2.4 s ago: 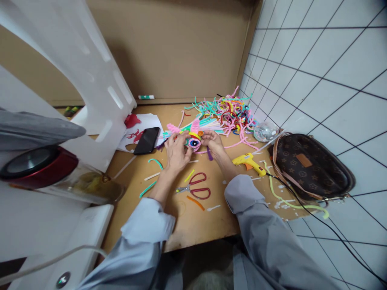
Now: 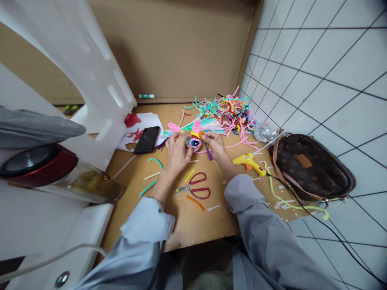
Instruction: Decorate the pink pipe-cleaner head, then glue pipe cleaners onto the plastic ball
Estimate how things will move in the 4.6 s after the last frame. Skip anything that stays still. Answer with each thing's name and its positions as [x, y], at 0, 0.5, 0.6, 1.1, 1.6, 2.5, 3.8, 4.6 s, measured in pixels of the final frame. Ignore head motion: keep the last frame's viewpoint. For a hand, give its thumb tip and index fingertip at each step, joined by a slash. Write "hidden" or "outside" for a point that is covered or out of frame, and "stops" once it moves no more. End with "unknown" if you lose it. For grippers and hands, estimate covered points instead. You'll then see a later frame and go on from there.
left hand: [192, 147]/[191, 138] [191, 148]/[191, 138] [191, 148]/[191, 138] [191, 148]/[191, 137] [191, 148]/[192, 138] [194, 146]/[193, 138] [190, 143]/[184, 140] [191, 143]/[184, 141]
right hand: [198, 136]/[204, 137] [199, 136]/[204, 138] [199, 136]/[204, 138] [202, 140]/[209, 138] [205, 147]/[208, 143] [211, 141]/[207, 140] [202, 150]/[193, 145] [203, 142]/[201, 137]

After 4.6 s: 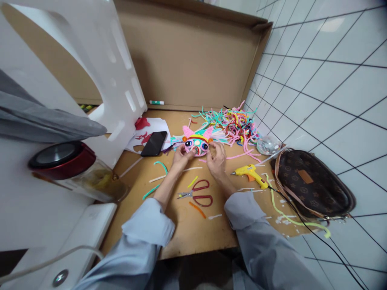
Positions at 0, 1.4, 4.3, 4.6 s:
left hand: [197, 150]/[189, 147] [188, 155]/[187, 166] [209, 171]/[203, 183] [208, 173]/[203, 183]
right hand: [209, 150]/[207, 145] [199, 154]/[199, 157] [251, 123]/[252, 125] [249, 131]/[248, 132]

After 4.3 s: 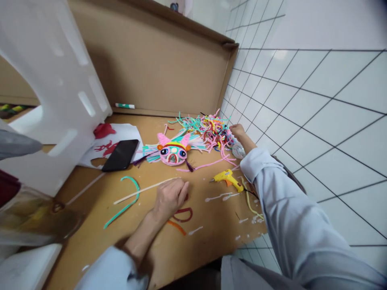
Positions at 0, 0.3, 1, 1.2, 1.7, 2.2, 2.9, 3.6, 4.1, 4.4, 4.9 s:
red tassel: hidden hidden hidden [227, 130] [198, 156] [171, 185] hidden hidden hidden hidden hidden
left hand: [187, 183]/[181, 196] [186, 183]/[181, 196] [186, 182]/[181, 195] [186, 182]/[181, 195] [177, 173]/[179, 172] [170, 166]/[172, 167] [172, 169]/[176, 171] [178, 170]/[179, 172] [176, 172]/[178, 171] [173, 173]/[174, 175] [169, 173]/[169, 180]
right hand: [226, 130]/[227, 131] [225, 136]/[224, 137] [225, 134]/[225, 135] [233, 127]/[233, 125] [204, 141]/[203, 132] [168, 172]/[171, 164] [179, 168]/[176, 173] [181, 167]/[180, 170] [178, 170]/[178, 172] [178, 171]/[175, 175] [172, 173]/[174, 176]

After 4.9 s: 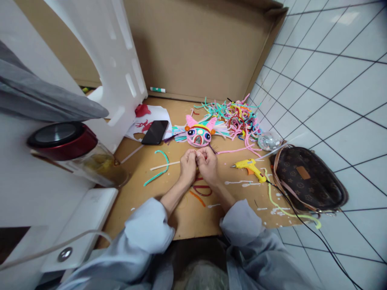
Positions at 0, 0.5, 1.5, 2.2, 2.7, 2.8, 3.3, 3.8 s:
left hand: [195, 153]/[195, 158] [192, 144]/[187, 156] [202, 148]/[199, 156] [203, 150]/[201, 152] [203, 149]/[200, 153] [200, 147]/[198, 153] [195, 147]/[192, 159] [194, 146]/[195, 153]
right hand: [198, 152]/[199, 156] [198, 148]/[200, 154] [202, 147]/[204, 154] [203, 145]/[205, 154] [200, 147]/[203, 154] [198, 149]/[201, 153] [197, 153]/[196, 154] [202, 146]/[200, 150]

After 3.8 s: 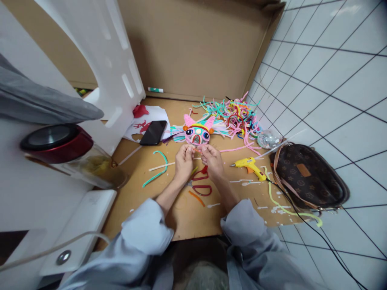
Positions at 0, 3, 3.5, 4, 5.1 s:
pink pipe-cleaner head: [197, 135] [196, 145] [197, 145] [198, 146] [200, 146]
red tassel: [204, 169] [210, 165] [210, 166] [210, 166] [214, 150]
left hand: [192, 146]/[193, 153] [191, 149]/[183, 140] [191, 152]/[196, 142] [193, 154]/[197, 146] [200, 156]/[206, 154]
right hand: [200, 146]/[198, 149] [213, 146]/[214, 148] unknown

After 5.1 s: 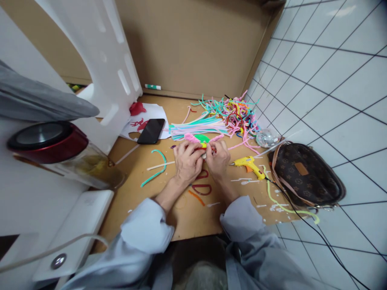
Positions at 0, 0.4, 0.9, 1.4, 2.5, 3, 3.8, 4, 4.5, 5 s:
pink pipe-cleaner head: [200, 145] [200, 145] [200, 145] [198, 149] [196, 152] stops
left hand: [200, 155]/[206, 153] [200, 155]/[206, 154] [200, 156]/[205, 155] [183, 136]/[188, 133] [196, 145]/[198, 143] [194, 143]/[197, 141] [203, 145]/[202, 146] [201, 143]/[199, 148] [202, 141]/[196, 149] [200, 141]/[194, 150]
right hand: [209, 144]/[206, 147] [209, 144]/[205, 147] [208, 144]/[205, 148] [208, 145]/[205, 149] [206, 147]/[204, 149] stops

